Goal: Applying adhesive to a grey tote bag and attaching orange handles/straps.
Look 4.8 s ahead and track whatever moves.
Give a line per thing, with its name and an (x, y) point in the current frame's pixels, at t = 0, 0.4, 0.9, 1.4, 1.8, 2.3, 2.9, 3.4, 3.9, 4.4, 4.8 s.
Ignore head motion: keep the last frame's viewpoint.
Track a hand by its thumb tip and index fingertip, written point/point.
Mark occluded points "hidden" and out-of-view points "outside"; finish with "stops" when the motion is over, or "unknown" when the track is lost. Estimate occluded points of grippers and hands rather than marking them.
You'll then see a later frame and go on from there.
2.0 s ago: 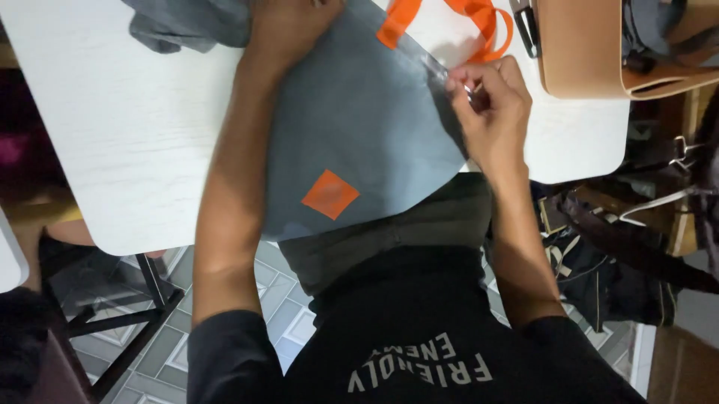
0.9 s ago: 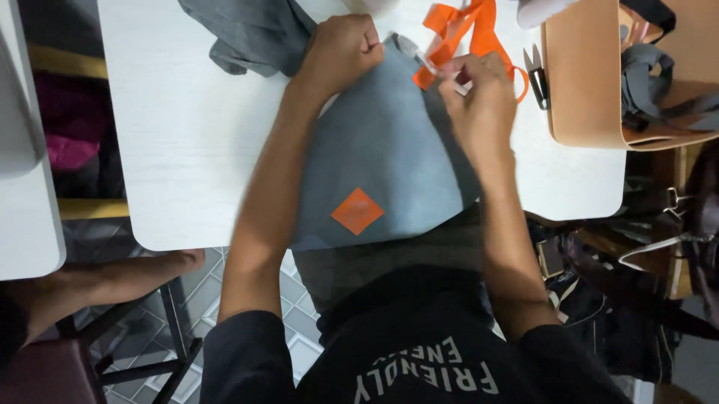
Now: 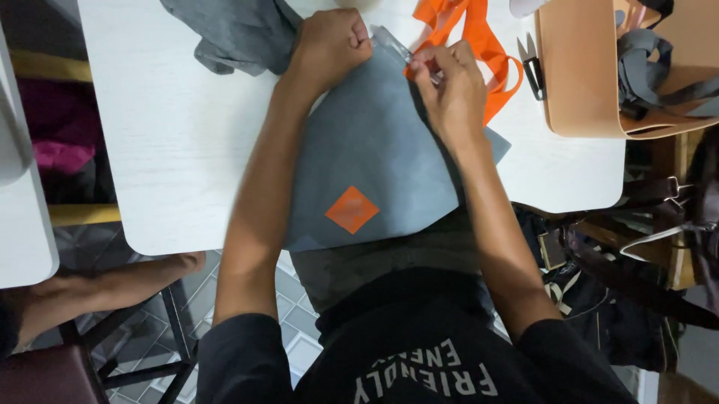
clear toothbrush: (404, 55) (404, 58) (414, 84) (414, 82) (426, 70) (411, 57) (409, 56) (407, 56) (405, 59) (402, 59) (401, 65)
left hand: (366, 43)/(359, 44) (362, 44)/(361, 44) (362, 42)/(359, 46) (361, 47)/(359, 48) (364, 45)/(360, 49) (359, 43)/(359, 50) (355, 43)/(360, 46) (355, 48)/(354, 40) (356, 43)/(357, 34) (353, 53)/(356, 34) (350, 54)/(353, 35)
right hand: (417, 60)/(417, 60) (420, 69)/(422, 69) (432, 88)/(434, 89) (440, 92)/(437, 90) (440, 85)/(438, 85) (424, 75)/(422, 75) (418, 65)/(418, 69) (417, 62)/(415, 64) (417, 64)/(416, 68) (413, 70)/(413, 71) (411, 71)/(410, 70)

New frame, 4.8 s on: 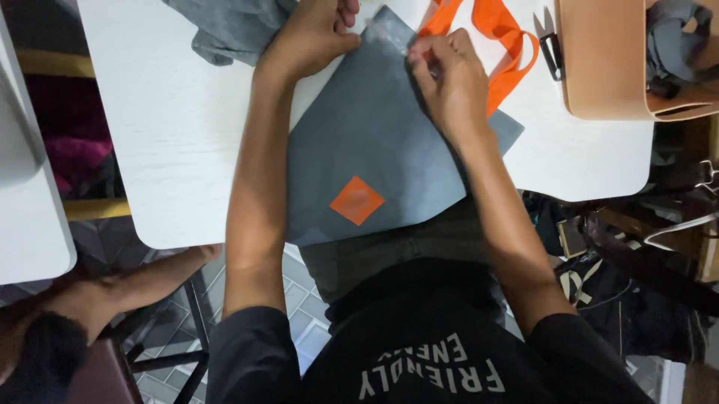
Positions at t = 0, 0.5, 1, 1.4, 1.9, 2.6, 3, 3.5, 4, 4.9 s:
clear toothbrush: (404, 49) (398, 50) (409, 41) (407, 57) (411, 55) (421, 77) (417, 71) (415, 68) (433, 69) (436, 79)
left hand: (351, 40)/(354, 19) (352, 45)/(356, 20) (352, 45)/(355, 17) (352, 44)/(353, 19) (364, 25)/(360, 20) (368, 20)/(360, 27) (367, 18)/(360, 30) (369, 20)/(363, 31) (366, 18)/(350, 35) (367, 13)/(352, 29)
right hand: (415, 55)/(415, 54) (412, 60)/(411, 58) (416, 62)/(417, 60) (424, 66)/(424, 64) (432, 68)/(428, 66) (440, 81)/(439, 77) (436, 78)/(435, 76) (434, 69)/(432, 72) (443, 82)/(441, 83) (452, 92)/(449, 93)

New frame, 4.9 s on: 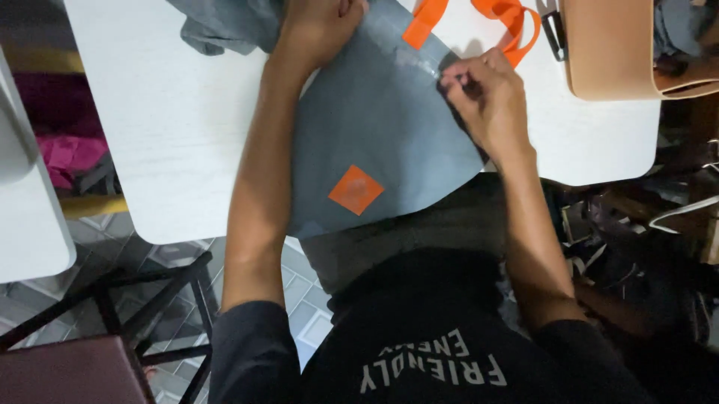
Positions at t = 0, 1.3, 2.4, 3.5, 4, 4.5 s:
clear toothbrush: (431, 72) (455, 86) (440, 73) (411, 74) (400, 65) (393, 64)
grey tote bag with orange handles: (382, 123) (389, 135) stops
left hand: (360, 7)/(345, 24) (359, 25)/(356, 26) (361, 20)/(360, 24) (356, 18)/(361, 24) stops
right hand: (448, 84)/(445, 85) (468, 91)/(468, 87) (448, 85)/(449, 75) (429, 74)/(430, 67) (418, 70)/(419, 62) (411, 68)/(412, 59)

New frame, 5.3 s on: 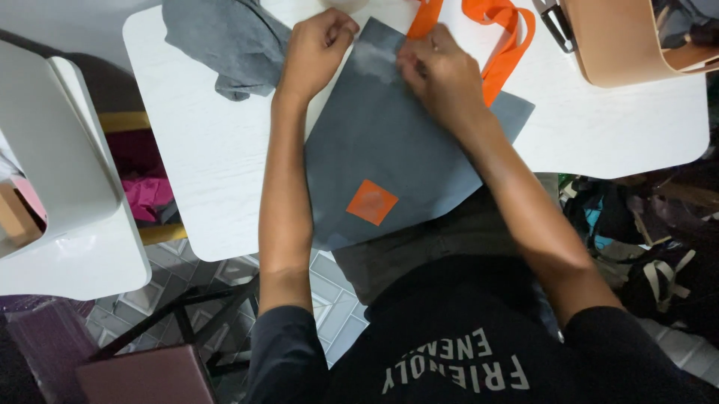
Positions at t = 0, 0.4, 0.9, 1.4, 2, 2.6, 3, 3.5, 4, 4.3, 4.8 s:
clear toothbrush: (391, 68) (386, 53) (387, 60) (384, 51) (420, 77) (456, 103) (452, 80) (463, 75) (463, 81) (463, 84) (464, 78)
grey tote bag with orange handles: (397, 140) (394, 139) (393, 137) (392, 135) (382, 140) (389, 148) stops
left hand: (348, 29)/(356, 34) (345, 44)/(329, 47) (345, 78)/(323, 75) (347, 77)/(325, 74) (385, 132)/(367, 115) (412, 170)/(387, 140) stops
right hand: (400, 67)/(399, 56) (401, 61)/(400, 52) (395, 68)/(396, 55) (397, 57)/(397, 45) outside/(406, 2) (471, 108)/(472, 100) (460, 96)/(461, 87) (470, 99)/(470, 89) (473, 101)/(472, 90) (473, 99)/(476, 88) (473, 95)/(478, 87)

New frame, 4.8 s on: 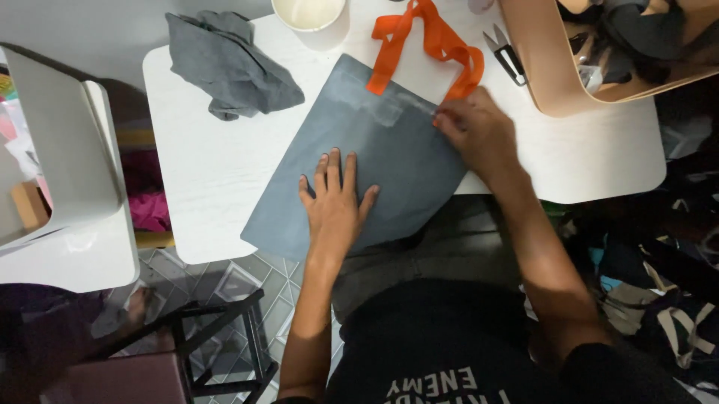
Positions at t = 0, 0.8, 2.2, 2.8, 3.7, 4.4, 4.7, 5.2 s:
clear toothbrush: (425, 110) (415, 107) hidden (451, 126) (423, 141) (444, 148) (451, 142) (458, 140)
left hand: (378, 190)/(354, 157) (378, 189)/(354, 157) (379, 195)/(359, 168) (417, 195)/(402, 168) (414, 198)/(403, 167) (421, 195)/(410, 165) stops
right hand: (433, 125)/(438, 118) (427, 113)/(429, 104) unknown

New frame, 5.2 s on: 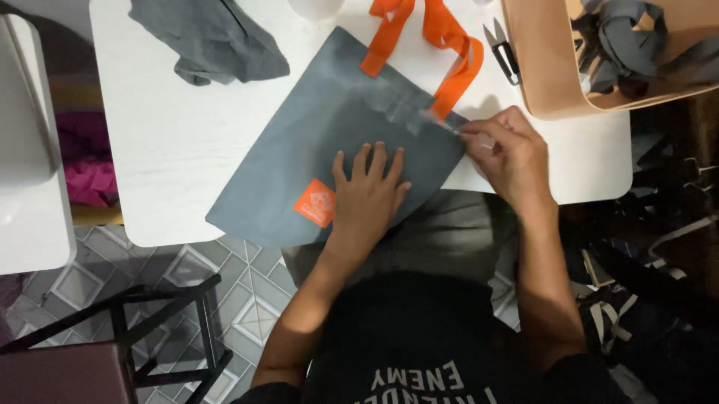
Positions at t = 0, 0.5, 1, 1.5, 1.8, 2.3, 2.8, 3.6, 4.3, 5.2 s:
clear toothbrush: (453, 129) (444, 118) (436, 101) (420, 94) outside outside (469, 134) (456, 129) (484, 136) (494, 163)
left hand: (408, 184)/(400, 153) (406, 183)/(401, 152) (404, 183)/(400, 152) (403, 183)/(400, 152) (400, 184)/(398, 152) (400, 183)/(397, 151) (427, 184)/(415, 147) stops
right hand: (464, 138)/(463, 129) (455, 126)/(458, 122) (439, 117)/(442, 112) (426, 106)/(429, 101) (384, 0)/(382, 3) outside (478, 142)/(479, 134) (459, 141)/(468, 138) (484, 150)/(497, 154) (495, 166)/(507, 172)

